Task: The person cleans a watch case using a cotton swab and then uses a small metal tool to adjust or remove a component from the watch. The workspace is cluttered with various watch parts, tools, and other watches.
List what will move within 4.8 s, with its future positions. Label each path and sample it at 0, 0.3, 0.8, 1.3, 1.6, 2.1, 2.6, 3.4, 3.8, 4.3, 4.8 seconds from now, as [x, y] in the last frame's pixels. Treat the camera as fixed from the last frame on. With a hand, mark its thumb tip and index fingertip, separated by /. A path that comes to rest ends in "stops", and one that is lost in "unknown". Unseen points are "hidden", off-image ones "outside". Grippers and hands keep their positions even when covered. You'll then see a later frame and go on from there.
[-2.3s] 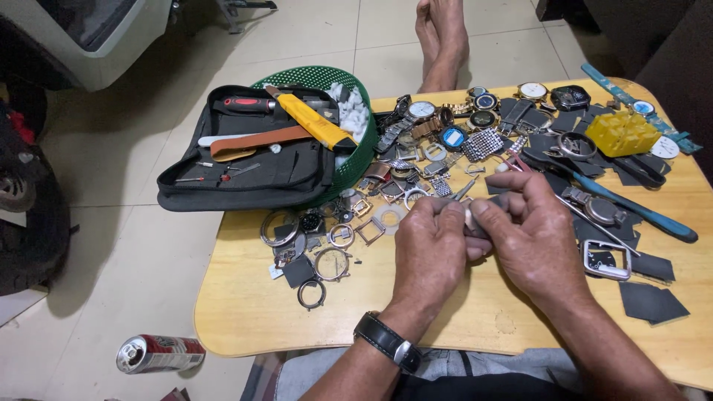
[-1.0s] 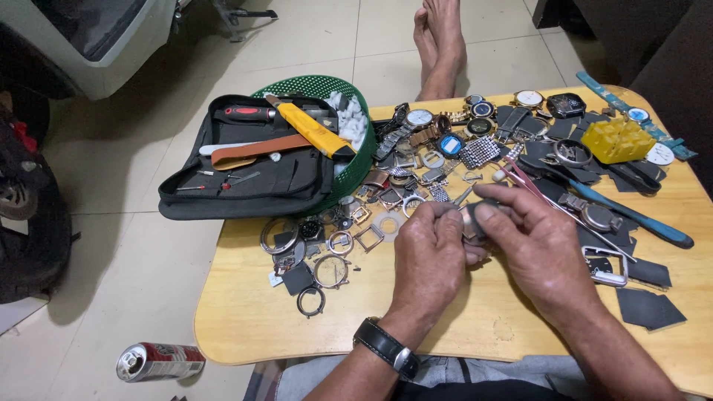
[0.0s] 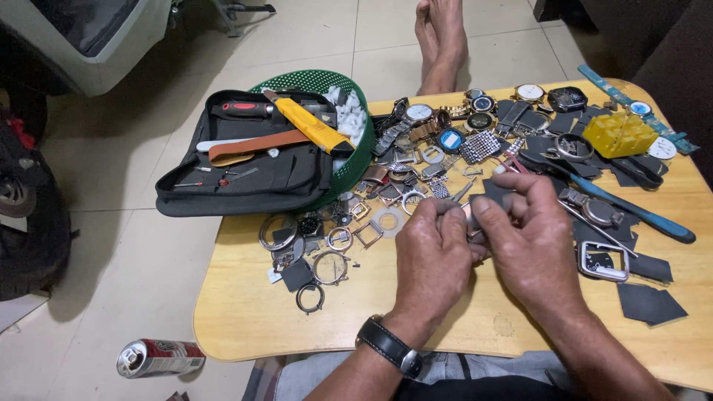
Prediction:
rose-gold metal watch case: [470, 217] [470, 217] [485, 234] [464, 217] [469, 219] [470, 221] [483, 228] [485, 227] [482, 227] [466, 221] [475, 225]
small dark sandpaper piece: [494, 195] [493, 196] [496, 203] [494, 197] [497, 195] [494, 197] [496, 201] [494, 200] [494, 196] [478, 209] [483, 202]
left hand: [462, 216]/[466, 210] [462, 217]/[467, 210] [473, 227]/[477, 225] [457, 216]/[460, 211] [458, 216]/[460, 210] [462, 215]/[466, 195] [472, 220]/[474, 205] [473, 220]/[471, 215] [467, 217]/[470, 216] [457, 213]/[458, 208] [464, 217]/[461, 212]
right hand: [482, 209]/[497, 179] [484, 209]/[496, 180] [491, 202]/[507, 184] [481, 212]/[498, 177] [489, 210]/[503, 179] [484, 210]/[497, 179] [489, 200]/[495, 188] [491, 199]/[495, 185] [487, 199]/[498, 180] [478, 210]/[478, 186] [484, 201]/[484, 183]

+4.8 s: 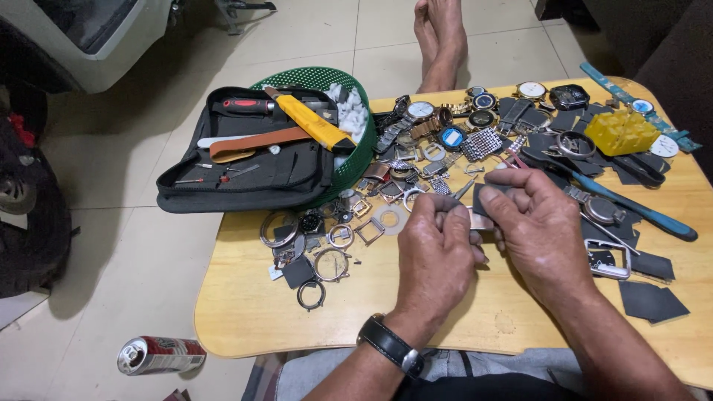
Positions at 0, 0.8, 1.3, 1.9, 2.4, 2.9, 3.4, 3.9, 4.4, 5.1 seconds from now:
rose-gold metal watch case: [478, 221] [468, 204] [478, 210] [468, 210] [460, 202] [456, 198] [460, 206] [473, 221] [467, 209] [472, 224]
small dark sandpaper piece: [486, 198] [487, 207] [502, 194] [484, 208] [470, 211] [463, 212] [473, 204] [481, 209] [483, 208] [481, 194]
left hand: [467, 213]/[464, 208] [462, 202]/[472, 214] [471, 207]/[479, 218] [465, 196]/[472, 208] [448, 193]/[457, 202] [439, 194]/[452, 204] [441, 196]/[453, 203] [460, 202]/[473, 216] [454, 201]/[470, 220] [464, 206]/[471, 217]
right hand: [487, 197]/[487, 179] [478, 218]/[483, 181] [490, 200]/[498, 177] [475, 208]/[471, 195] [473, 208]/[469, 190] [469, 199]/[475, 188] [478, 191]/[493, 177] [485, 195]/[493, 179] [481, 197]/[490, 180] [478, 201]/[492, 178]

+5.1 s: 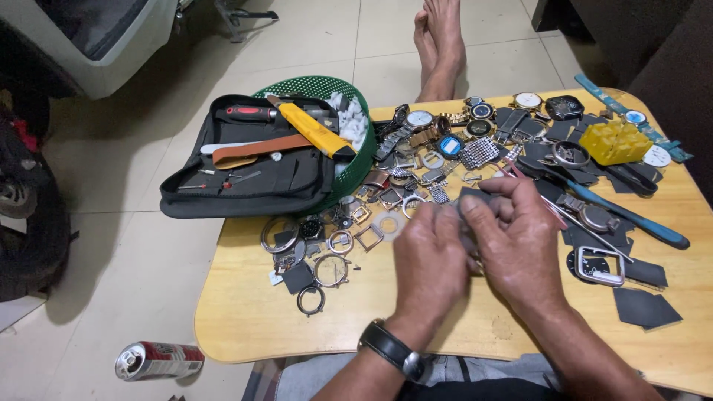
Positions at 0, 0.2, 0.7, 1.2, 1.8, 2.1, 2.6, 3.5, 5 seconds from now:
rose-gold metal watch case: [465, 231] [463, 220] [448, 208] [451, 213] [456, 214] [459, 215] [449, 208] [458, 216] [466, 222]
small dark sandpaper piece: [474, 202] [476, 197] [474, 209] [462, 220] [463, 219] [473, 205] [475, 203] [486, 211] [483, 215]
left hand: [457, 213]/[464, 224] [453, 208]/[463, 225] [436, 199]/[448, 214] [443, 203]/[454, 222] [448, 204]/[454, 223] [440, 203]/[459, 215] [429, 200]/[450, 213] [449, 210]/[457, 224] [456, 213]/[468, 230]
right hand: [470, 208]/[484, 186] [476, 204]/[484, 182] [475, 216]/[483, 197] [464, 213]/[473, 202] [466, 208]/[473, 185] [474, 191]/[480, 184] [479, 194]/[488, 180] [486, 208]/[479, 194] [478, 211]/[487, 185]

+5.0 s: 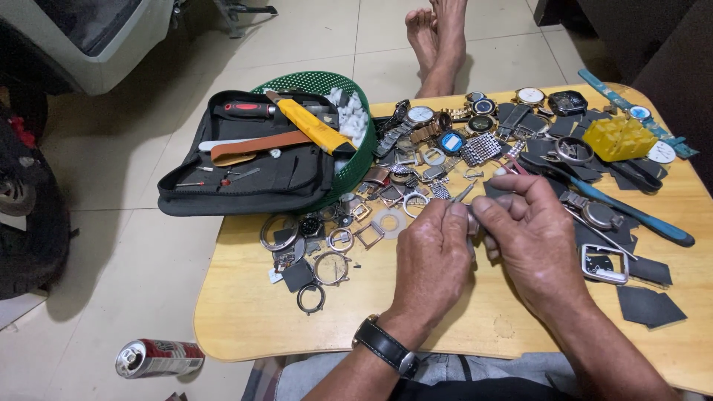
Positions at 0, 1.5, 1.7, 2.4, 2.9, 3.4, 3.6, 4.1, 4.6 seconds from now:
rose-gold metal watch case: [470, 219] [461, 217] [460, 216] [465, 220] [462, 221] [457, 214] [457, 212] [457, 209] [458, 205]
small dark sandpaper piece: [488, 212] [481, 211] [479, 210] [478, 212] [474, 210] [467, 217] [468, 214] [471, 215] [475, 209]
left hand: [461, 210]/[472, 227] [451, 207]/[460, 220] [452, 206]/[458, 226] [455, 208]/[461, 225] [452, 209]/[460, 225] [449, 205]/[458, 223] [455, 207]/[462, 227] [459, 204]/[471, 225] [448, 200]/[456, 224]
right hand: [483, 208]/[492, 182] [474, 215]/[481, 195] [474, 212]/[482, 193] [477, 211]/[481, 195] [472, 210]/[474, 196] [473, 206]/[479, 202] [474, 199]/[479, 200] [478, 198]/[481, 201] [487, 195]/[489, 202]

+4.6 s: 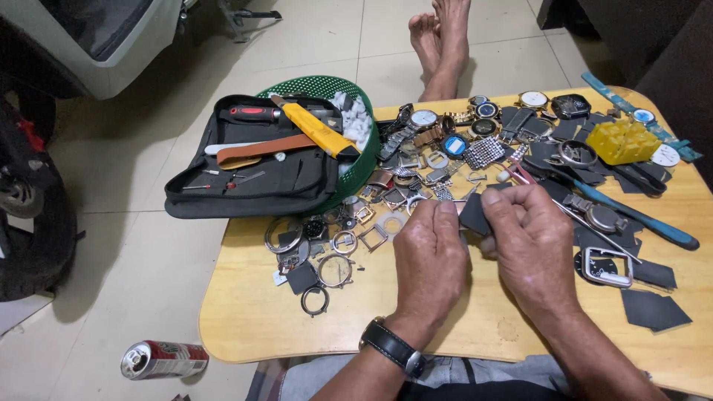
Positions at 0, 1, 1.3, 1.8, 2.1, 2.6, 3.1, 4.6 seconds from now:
left hand: [449, 206]/[457, 229] [457, 210]/[467, 230] [459, 209]/[466, 226] [463, 213]/[473, 222] [468, 215]/[476, 228] [457, 206]/[469, 225] [458, 206]/[468, 223] [461, 210]/[471, 226]
right hand: [488, 200]/[490, 207] [474, 220]/[476, 208] [480, 214]/[482, 205] [488, 206]/[488, 202] [488, 204]/[491, 203] [478, 213]/[482, 208] [477, 215]/[478, 210] [484, 198]/[483, 200]

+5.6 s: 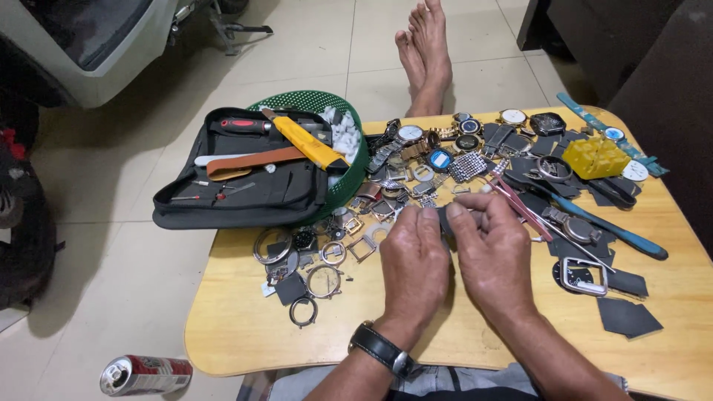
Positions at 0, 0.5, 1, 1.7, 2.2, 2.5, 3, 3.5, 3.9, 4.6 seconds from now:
rose-gold metal watch case: hidden [436, 212] [438, 214] [440, 220] [439, 218] [449, 227] [441, 232] [455, 235] [451, 233] [445, 225]
small dark sandpaper piece: [447, 219] [445, 222] [446, 225] [456, 222] [446, 223] [455, 218] [451, 225] [462, 213] [458, 217] [467, 211]
left hand: [421, 210]/[441, 224] [411, 207]/[434, 218] [415, 209]/[438, 224] [418, 208]/[441, 224] [420, 208]/[437, 221] [436, 216]/[450, 233] [424, 213]/[439, 225] [430, 213]/[450, 225] [428, 212]/[444, 232] [417, 211]/[434, 221]
right hand: [454, 206]/[459, 200] [456, 213]/[450, 203] [459, 216]/[455, 204] [458, 212]/[455, 205] [446, 220]/[440, 202] [456, 206]/[470, 192] [450, 211]/[457, 199] [465, 201]/[471, 194] [466, 202]/[471, 195] [478, 195]/[486, 197]

